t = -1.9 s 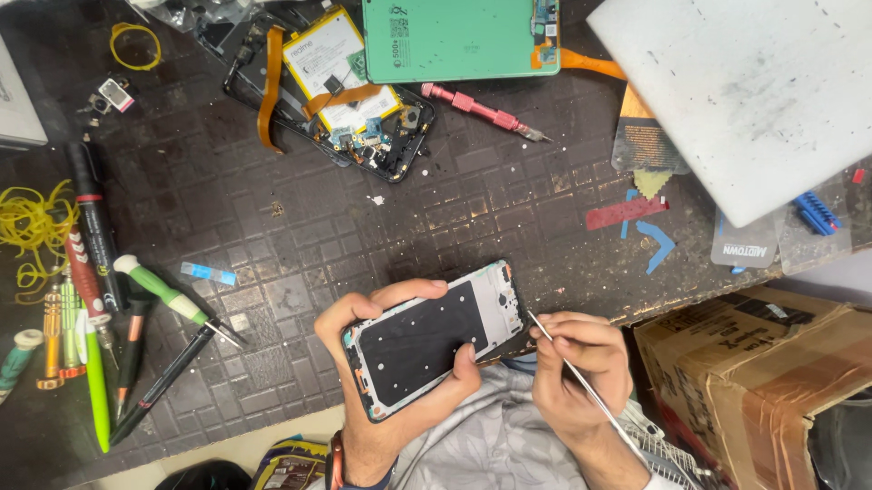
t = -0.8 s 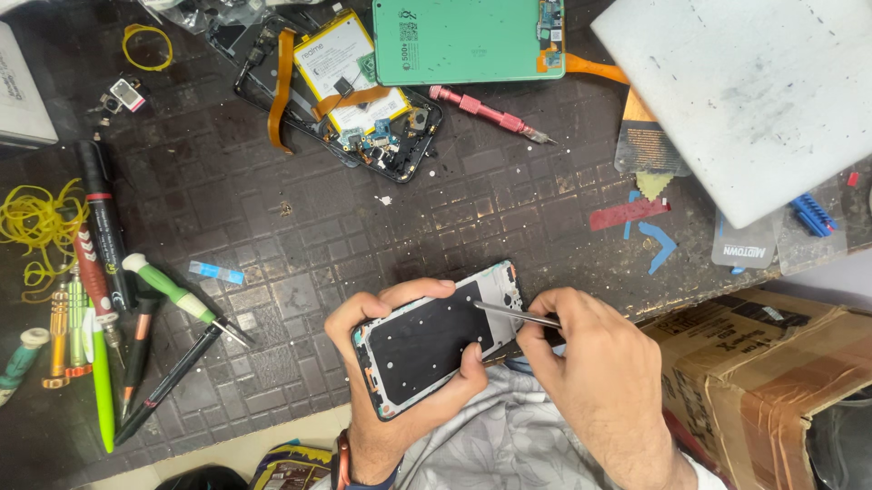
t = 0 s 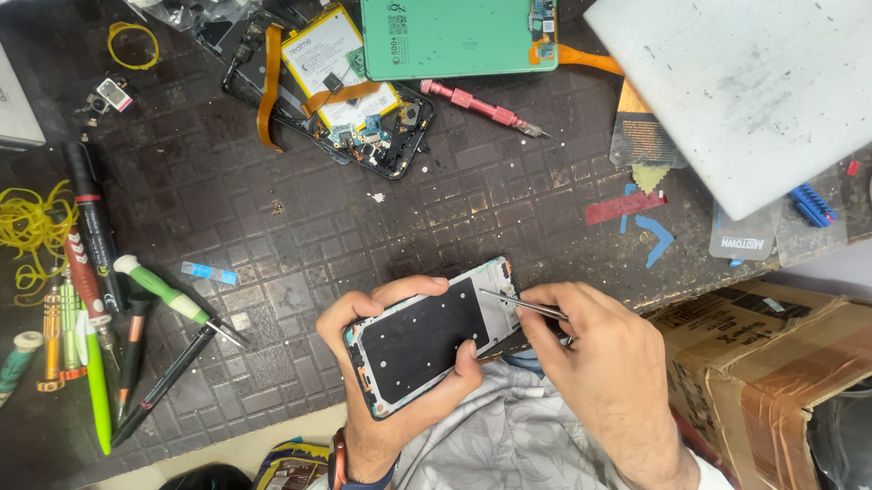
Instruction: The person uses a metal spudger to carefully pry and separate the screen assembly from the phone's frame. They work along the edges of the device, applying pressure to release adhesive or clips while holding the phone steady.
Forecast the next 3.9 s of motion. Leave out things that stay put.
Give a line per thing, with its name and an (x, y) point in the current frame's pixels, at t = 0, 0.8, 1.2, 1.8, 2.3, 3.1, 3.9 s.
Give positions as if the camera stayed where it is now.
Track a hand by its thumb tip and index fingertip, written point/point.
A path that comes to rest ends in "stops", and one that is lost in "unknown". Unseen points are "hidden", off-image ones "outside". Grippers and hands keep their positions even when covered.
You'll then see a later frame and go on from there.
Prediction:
slim metal spudger: (550, 312) (542, 276) (674, 268) (623, 381) (580, 394) (562, 377) (730, 313)
right hand: (524, 316)/(534, 302) (532, 292)/(546, 285) (640, 270)/(623, 278) (571, 344)/(585, 345) (544, 350)/(558, 356) (531, 335)/(552, 345) (675, 312)/(659, 307)

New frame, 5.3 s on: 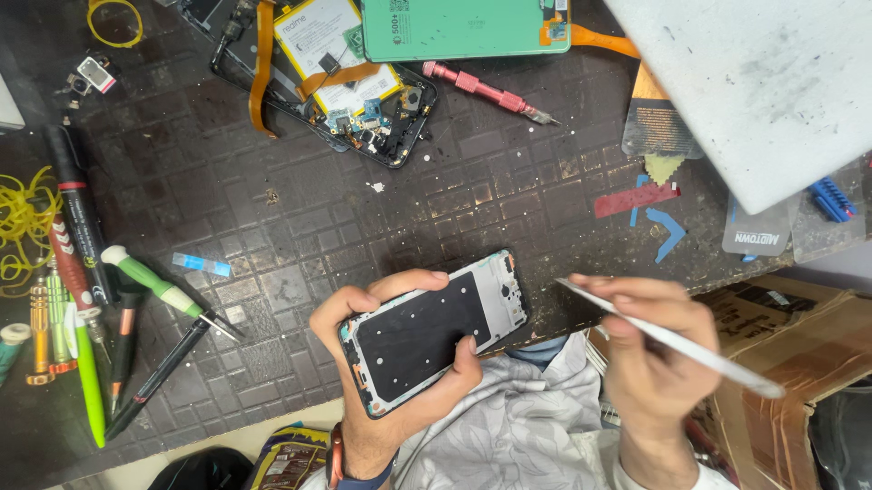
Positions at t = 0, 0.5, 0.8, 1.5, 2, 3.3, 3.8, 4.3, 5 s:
slim metal spudger: (668, 336) (601, 357) (599, 359) (574, 360) (577, 365) (569, 345) (575, 350) (583, 338) (630, 334)
right hand: (610, 318)/(625, 305) (548, 323)/(575, 318) (545, 324)/(572, 322) (529, 310)/(551, 319) (534, 310)/(552, 317) (532, 299)/(538, 303) (534, 300)/(541, 302) (531, 291)/(546, 294) (577, 293)/(576, 274)

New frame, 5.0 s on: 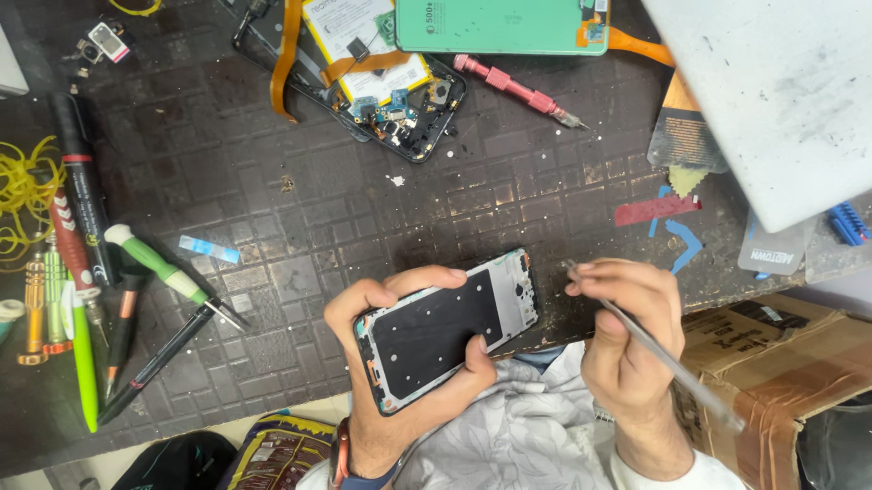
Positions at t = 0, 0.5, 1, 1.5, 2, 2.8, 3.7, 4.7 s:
phone frame with black and silver inner plate: (447, 329) (445, 331) (446, 331) (449, 329) (447, 329) (447, 329) (467, 332) (447, 288)
slim metal spudger: (651, 346) (636, 296) (621, 314) (624, 312) (616, 297) (621, 314) (573, 294) (632, 320)
left hand: (481, 339)/(391, 297) (479, 339)/(392, 299) (482, 339)/(395, 298) (483, 339)/(394, 296) (480, 336)/(393, 297) (480, 337)/(393, 295) (486, 346)/(424, 275) (445, 261)/(439, 267)
right hand: (599, 301)/(598, 282) (573, 277)/(589, 272) (561, 283)/(576, 281) (565, 279)/(575, 278) (561, 268)/(571, 267) (562, 277)/(575, 277) (521, 269)/(532, 262) (582, 321)/(582, 311)

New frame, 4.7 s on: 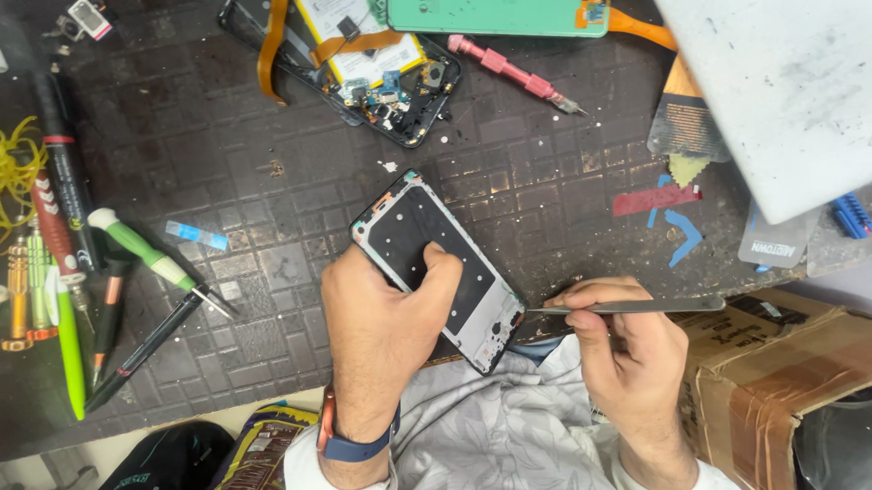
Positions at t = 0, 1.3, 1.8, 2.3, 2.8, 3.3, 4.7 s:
slim metal spudger: (627, 308) (590, 379) (574, 361) (581, 368) (588, 365) (554, 331) (569, 337)
left hand: (437, 244)/(431, 251) (437, 237)/(418, 222) (434, 237)/(416, 223) (433, 237)/(414, 220) (434, 238)/(413, 221) stops
right hand: (576, 308)/(577, 298) (554, 334)/(552, 330) (543, 317)/(541, 315) (545, 313)/(539, 313) (549, 316)/(541, 312) (519, 294)/(509, 282) (534, 304)/(551, 312)

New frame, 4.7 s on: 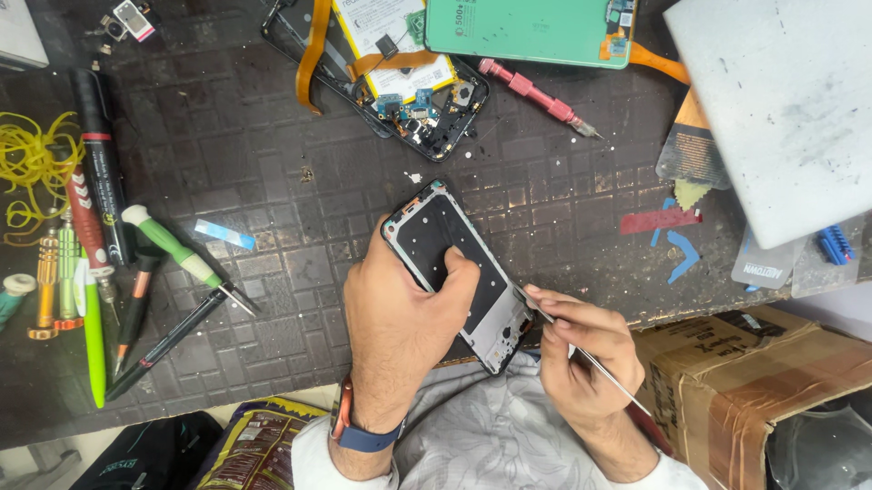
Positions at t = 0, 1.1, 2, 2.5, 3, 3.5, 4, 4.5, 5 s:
slim metal spudger: (582, 351) (556, 358) (568, 352) (566, 347) (567, 345) (557, 352) (546, 358) (543, 349) (550, 347)
right hand: (549, 318)/(565, 326) (529, 309)/(540, 325) (531, 306)/(552, 324) (528, 301)/(549, 316) (526, 302)/(550, 315) (522, 303)/(541, 319) (517, 312)/(531, 331) (512, 301)/(528, 326) (513, 294)/(530, 319)

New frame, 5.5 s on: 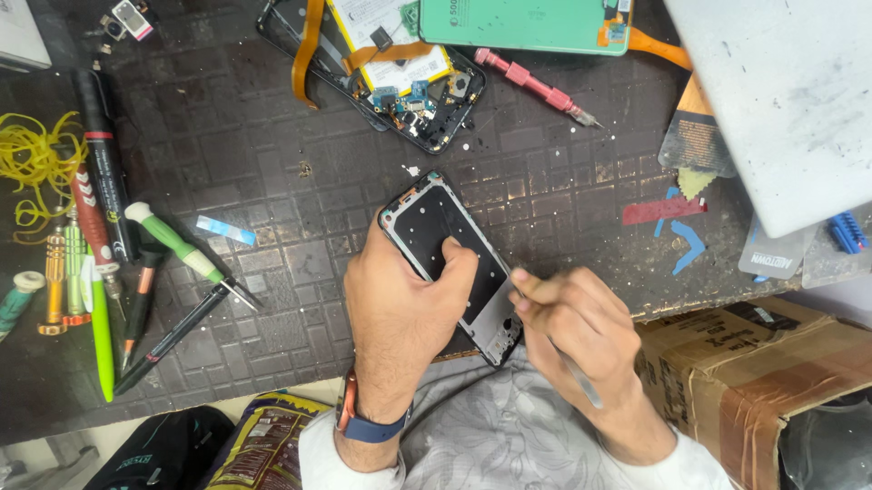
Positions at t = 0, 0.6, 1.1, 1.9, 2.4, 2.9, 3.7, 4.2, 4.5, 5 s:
phone frame with black and silver inner plate: (452, 268) (453, 270) (451, 273) (449, 273) (467, 303) (468, 305) (465, 305) stops
slim metal spudger: (553, 340) (557, 343) (548, 322) (558, 326) (573, 352) (553, 351) (547, 346) stops
left hand: (452, 239)/(429, 222) (452, 242)/(429, 225) (453, 241)/(427, 227) (448, 243)/(408, 206) (465, 277)/(409, 213) (467, 276)/(419, 220) (465, 275)/(415, 222) (466, 274)/(414, 221) stops
right hand: (513, 290)/(537, 313) (515, 288)/(537, 312) (510, 279)/(526, 296) (513, 287)/(539, 306) (544, 334)/(558, 319) (526, 330)/(540, 333) (517, 315)/(537, 335) (514, 305)/(535, 320) stops

